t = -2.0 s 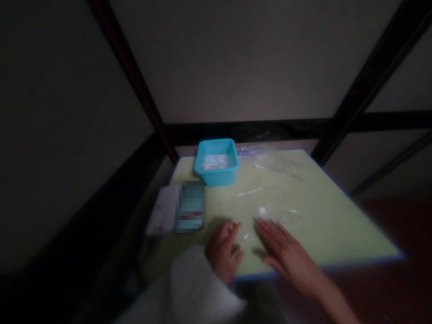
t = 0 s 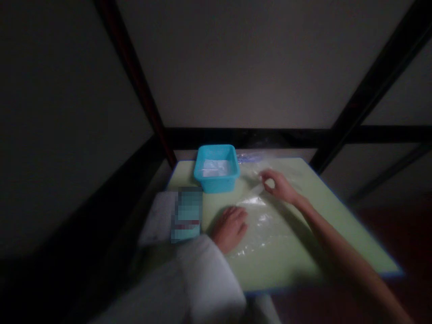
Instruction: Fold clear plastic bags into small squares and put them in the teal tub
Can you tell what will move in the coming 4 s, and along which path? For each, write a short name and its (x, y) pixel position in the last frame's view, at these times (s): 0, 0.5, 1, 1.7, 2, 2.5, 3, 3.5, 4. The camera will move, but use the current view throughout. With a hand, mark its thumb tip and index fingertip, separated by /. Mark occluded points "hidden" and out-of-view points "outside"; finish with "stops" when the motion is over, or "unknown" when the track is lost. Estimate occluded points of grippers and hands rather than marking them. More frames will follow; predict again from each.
clear plastic bag: (259, 221) (257, 224) (255, 226) (255, 225) (254, 225) (254, 231) (258, 239) stops
left hand: (245, 224)/(251, 219) (248, 220)/(251, 206) (255, 223)/(249, 203) (231, 240)/(239, 221) (231, 250)/(238, 231) (244, 277)/(250, 252) (265, 317)/(268, 280) (262, 300)/(265, 275) (262, 303)/(266, 278)
right hand: (266, 185)/(257, 179) (265, 215)/(256, 199) (254, 225)/(251, 200) (269, 210)/(261, 200) (269, 204)/(263, 198) (259, 208)/(253, 198) (244, 215)/(235, 205) (247, 211)/(241, 210) (239, 210)/(233, 207)

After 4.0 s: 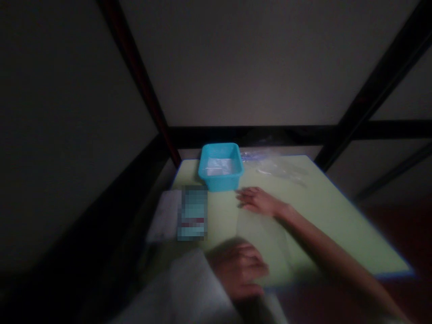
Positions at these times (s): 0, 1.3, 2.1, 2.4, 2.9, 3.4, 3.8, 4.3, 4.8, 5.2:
left hand: (268, 301)/(272, 276) (237, 200)/(235, 192) (238, 199)/(233, 193) (242, 200)/(235, 194) (240, 199)/(234, 193) (233, 201)/(229, 189) (236, 204)/(241, 199) (249, 214)/(249, 199) (251, 218)/(251, 198) (272, 272)/(285, 241)
right hand: (244, 209)/(238, 205) (242, 191)/(240, 186) (243, 196)/(246, 197) (243, 198)/(246, 199) (244, 205)/(243, 200) (241, 190)/(242, 186) (239, 193)/(241, 190) (265, 210)/(261, 196) (269, 215)/(267, 193) (278, 226)/(267, 206)

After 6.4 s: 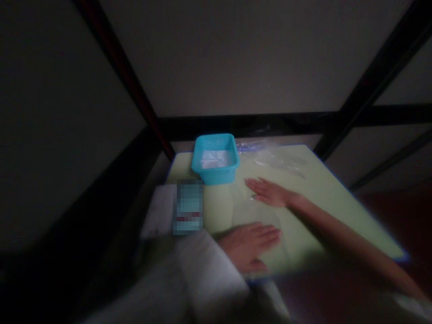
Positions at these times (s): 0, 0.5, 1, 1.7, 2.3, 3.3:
left hand: (271, 274)/(283, 241) (272, 274)/(284, 245) (275, 285)/(289, 254) (282, 303)/(296, 269) (282, 303)/(298, 272) (248, 240)/(254, 209)
right hand: (254, 199)/(245, 185) (253, 193)/(244, 181) (254, 191)/(245, 178) (261, 214)/(251, 195) (236, 204)/(226, 192) (282, 232)/(267, 209)

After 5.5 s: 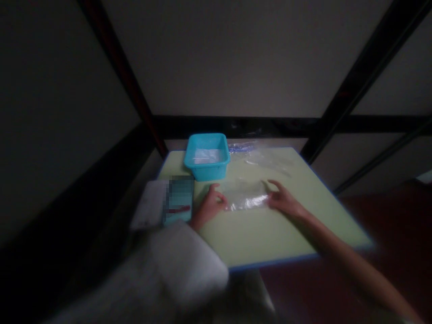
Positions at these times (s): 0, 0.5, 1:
right hand: (265, 202)/(267, 181) (259, 203)/(257, 187) (265, 190)/(266, 180)

